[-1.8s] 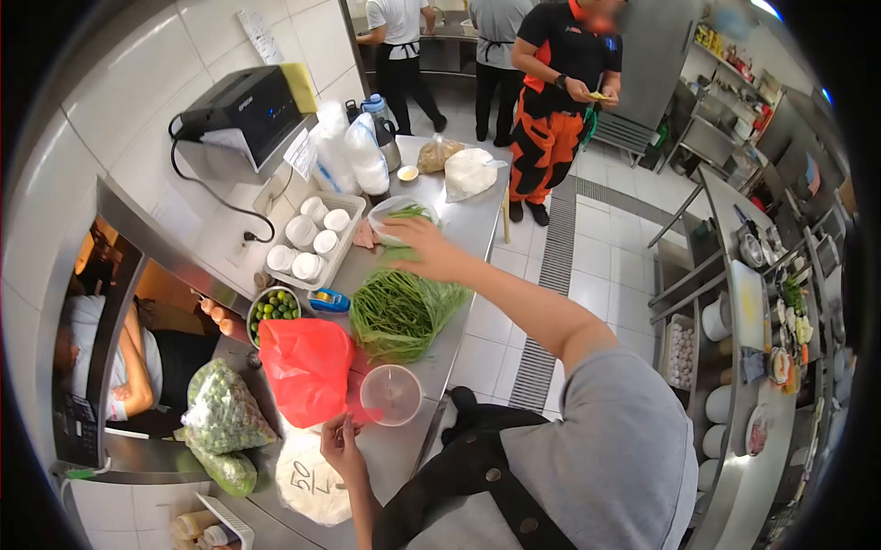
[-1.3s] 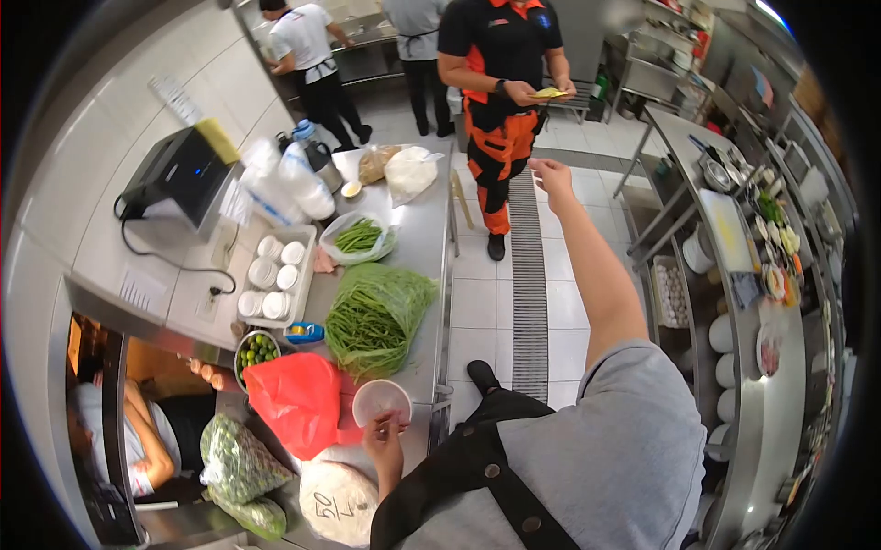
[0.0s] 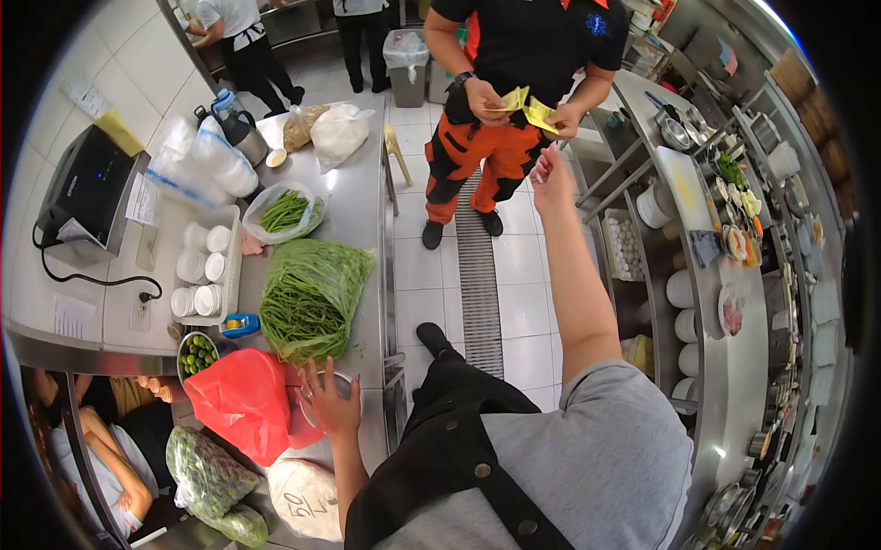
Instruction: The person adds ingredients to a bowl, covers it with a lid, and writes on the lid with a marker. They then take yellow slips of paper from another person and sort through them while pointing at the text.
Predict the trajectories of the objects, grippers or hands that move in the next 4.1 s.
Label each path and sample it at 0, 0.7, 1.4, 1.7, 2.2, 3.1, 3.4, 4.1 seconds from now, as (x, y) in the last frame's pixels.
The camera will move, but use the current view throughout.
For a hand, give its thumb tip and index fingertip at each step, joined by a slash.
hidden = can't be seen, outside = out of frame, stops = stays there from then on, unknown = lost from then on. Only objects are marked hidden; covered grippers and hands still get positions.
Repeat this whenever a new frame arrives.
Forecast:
bright yellow paper slip: hidden hidden (484, 187) (373, 251) (275, 382) (265, 431) (389, 414) (413, 354)
left hand: (356, 381)/(329, 359) (356, 381)/(328, 361) (356, 381)/(328, 361) (337, 380)/(303, 360) (270, 396)/(259, 389) (250, 441)/(250, 433) (366, 416)/(368, 414) (389, 353)/(391, 354)
right hand: (552, 146)/(544, 153) (517, 153)/(509, 162) (476, 200)/(481, 196) (362, 276)/(365, 262) (290, 376)/(282, 367) (325, 299)/(331, 306) (413, 340)/(415, 342) (537, 347)/(526, 359)

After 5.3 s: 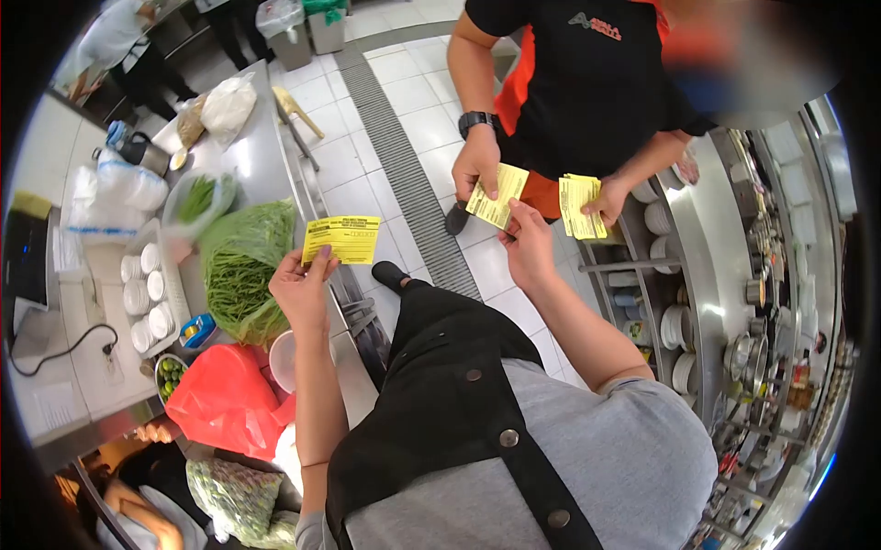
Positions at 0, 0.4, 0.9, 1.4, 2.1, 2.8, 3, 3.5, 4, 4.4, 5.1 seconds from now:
bright yellow paper slip: (341, 239) (257, 328) (223, 507) (211, 499) (171, 478) (278, 473) (299, 470) (271, 450) (289, 451) (235, 513) (186, 364)
pale yellow paper slip: (497, 194) (409, 261) (186, 435) (180, 458) (109, 429) (107, 526) (104, 505) (116, 524) (108, 515) stops
left hand: (323, 247)/(317, 245) (250, 346)/(247, 342) (236, 520)/(235, 516) (220, 511)/(221, 508) (187, 493)/(188, 490) (291, 481)/(288, 474) (313, 478)/(311, 472) (285, 460)/(283, 458) (303, 462)/(302, 456) (251, 520)/(250, 519) (103, 503)/(102, 514)
right hand: (516, 202)/(512, 206) (420, 262)/(414, 262) (173, 462)/(166, 459) (161, 477)/(159, 471) (88, 428)/(90, 428) unknown

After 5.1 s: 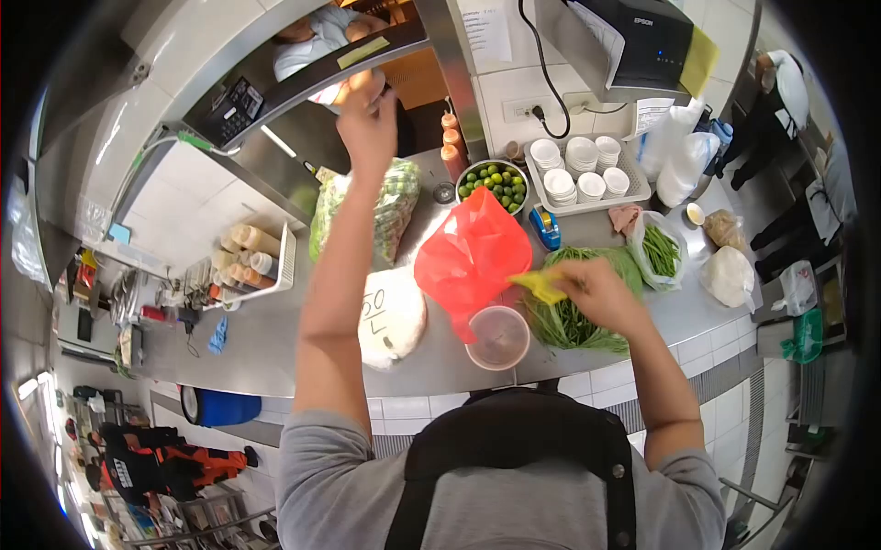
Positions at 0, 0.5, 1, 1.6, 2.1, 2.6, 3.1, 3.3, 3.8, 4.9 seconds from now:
bright yellow paper slip: (540, 285) (599, 350) (567, 342) (649, 241) (624, 206) (585, 219) (527, 243) (543, 246) (580, 278) (563, 221)
pale yellow paper slip: (363, 52) (363, 52) (362, 55) (566, 176) (618, 234) (589, 255) (537, 265) (553, 266) (588, 292) (573, 234)
left hand: (393, 91)/(379, 82) (353, 74)/(355, 52) (342, 72)/(342, 66) (555, 200)/(549, 197) (593, 271)/(594, 248) (584, 243)/(577, 228) (533, 253)/(531, 246) (546, 253)/(547, 249) (579, 282)/(577, 279) (571, 231)/(568, 229)
right hand: (559, 287)/(550, 276) (613, 353)/(608, 344) (583, 345)/(574, 335) (654, 256)/(655, 233) (641, 225)/(625, 224) (604, 235)/(591, 234) (651, 128)/(653, 102) (620, 108)/(630, 65) (596, 108)/(615, 47) (596, 212)/(594, 201)

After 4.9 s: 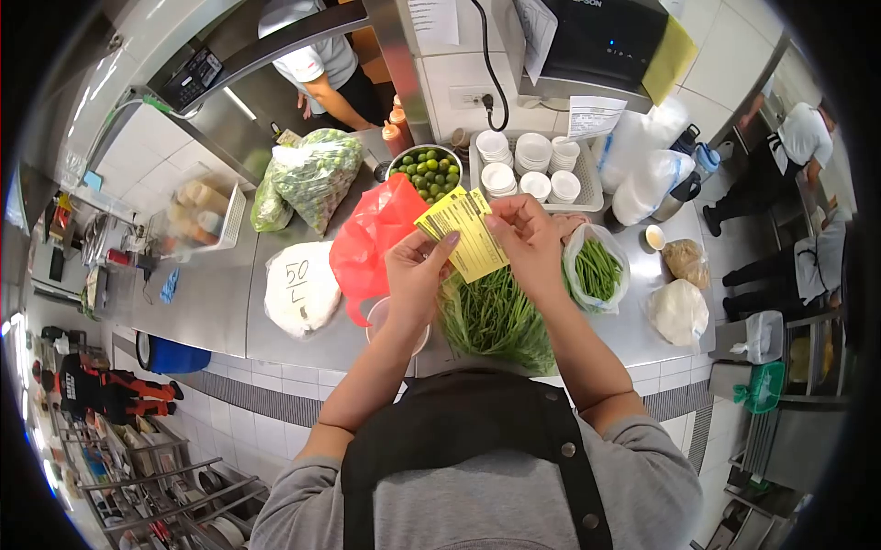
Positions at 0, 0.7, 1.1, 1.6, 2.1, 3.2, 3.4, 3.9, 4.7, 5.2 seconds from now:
bright yellow paper slip: (449, 224) (457, 220) (465, 228) (467, 224) (479, 238) (485, 275) (481, 275) (478, 258) (503, 243) (491, 260)
pale yellow paper slip: (471, 238) (528, 219) (472, 228) (470, 224) (482, 238) (486, 276) (483, 276) (478, 258) (503, 243) (491, 260)
left hand: (453, 236)/(455, 233) (432, 236)/(451, 233) (444, 249)/(462, 239) (448, 251)/(465, 241) (456, 250)/(470, 252) (453, 262)/(459, 228) (455, 263)/(457, 227) (443, 242)/(448, 218) (478, 262)/(476, 251) (470, 263)/(468, 263)
right hand: (490, 220)/(493, 206) (543, 183)/(543, 181) (469, 195)/(473, 193) (469, 197)/(475, 195) (485, 221)/(487, 205) (493, 256)/(486, 226) (484, 257)/(477, 228) (480, 232)/(477, 200) (504, 218)/(512, 192) (510, 251)/(507, 236)

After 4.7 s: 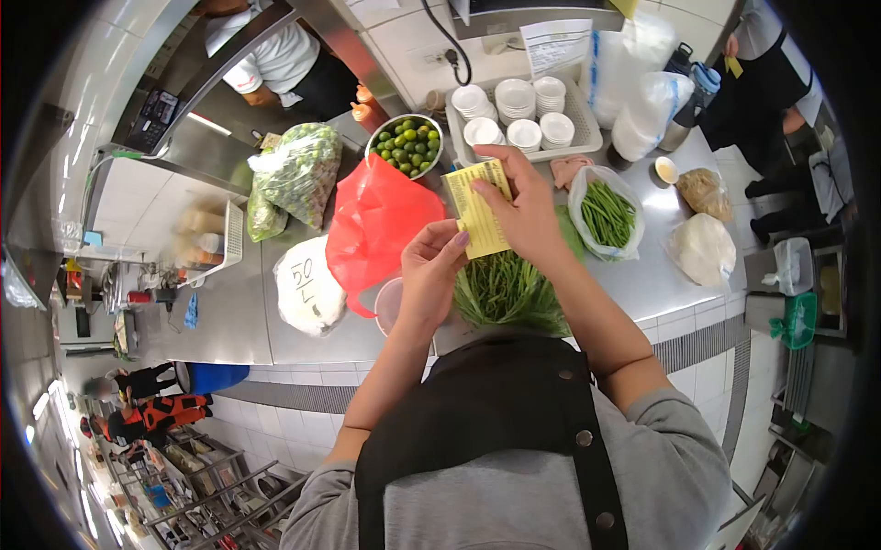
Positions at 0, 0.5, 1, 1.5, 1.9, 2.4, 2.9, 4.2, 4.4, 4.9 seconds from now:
bright yellow paper slip: (483, 209) (476, 229) (506, 253) (483, 354) (584, 302) (473, 302) (460, 303) (486, 221) (500, 224) (519, 259)
pale yellow paper slip: (483, 209) (476, 229) (506, 253) (483, 354) (584, 302) (473, 302) (460, 303) (486, 221) (500, 224) (519, 259)
yellow paper slip: hidden hidden hidden hidden hidden hidden (692, 225) (573, 273) (632, 286) (546, 257)
yellow paper slip: hidden hidden hidden hidden hidden hidden (662, 194) (537, 195) (547, 266) (539, 303)
left hand: (460, 234)/(457, 222) (453, 237)/(452, 237) (479, 352)/(485, 343) (472, 381)/(483, 368) (515, 349)/(529, 330) (463, 285)/(471, 277) (450, 290)/(456, 280) (473, 212)/(495, 196) (500, 219)/(513, 207) (504, 256)/(530, 244)
right hand: (477, 181)/(481, 150) (494, 215)/(489, 199) (517, 251)/(527, 251) (492, 360)/(490, 343) (595, 311)/(593, 296) (680, 248)/(662, 239) (691, 219)/(694, 220) (585, 297)/(583, 283) (644, 317)/(649, 305) (573, 273)/(581, 273)

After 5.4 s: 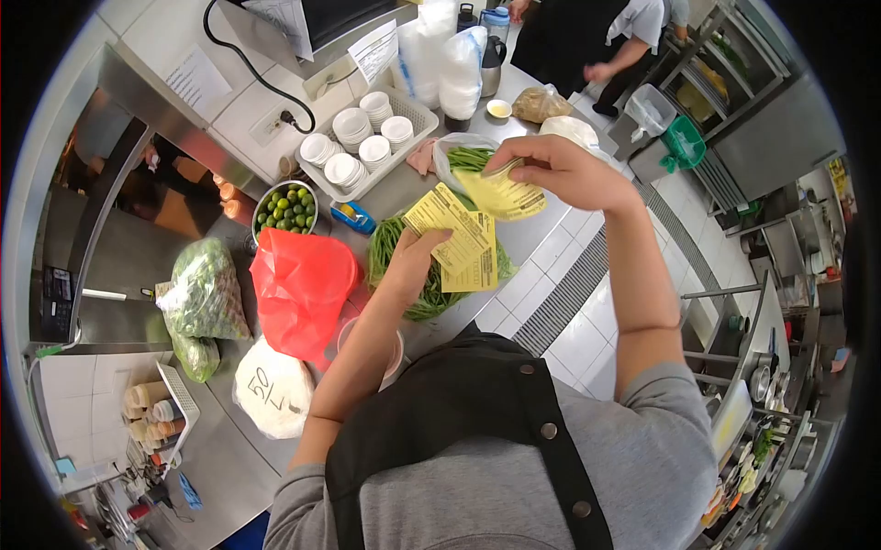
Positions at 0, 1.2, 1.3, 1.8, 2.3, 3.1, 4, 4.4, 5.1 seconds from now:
bright yellow paper slip: (446, 227) (446, 218) (504, 163) (440, 242) (399, 239) (272, 330) (271, 405) (275, 401) (308, 268)
pale yellow paper slip: (446, 227) (446, 218) (504, 163) (440, 242) (399, 239) (272, 330) (271, 405) (275, 401) (308, 268)
yellow paper slip: (501, 191) (445, 212) (504, 163) (440, 242) (399, 239) (272, 330) (271, 405) (275, 401) (308, 268)
yellow paper slip: (471, 261) (471, 261) (448, 245) (429, 226) hidden hidden hidden hidden hidden
left hand: (446, 230)/(454, 221) (453, 257)/(454, 241) (439, 256)/(443, 236) (427, 257)/(385, 203) (391, 245)/(356, 220) (263, 349)/(263, 315) (302, 402)/(296, 369) (322, 391)/(309, 358) (301, 305)/(293, 292)
right hand: (514, 177)/(490, 167) (456, 193)/(454, 178) (516, 139)/(517, 129) (439, 215)/(448, 210) (396, 225)/(400, 198) (273, 312)/(260, 302) (282, 420)/(251, 422) (278, 436)/(249, 426) (334, 247)/(333, 236)

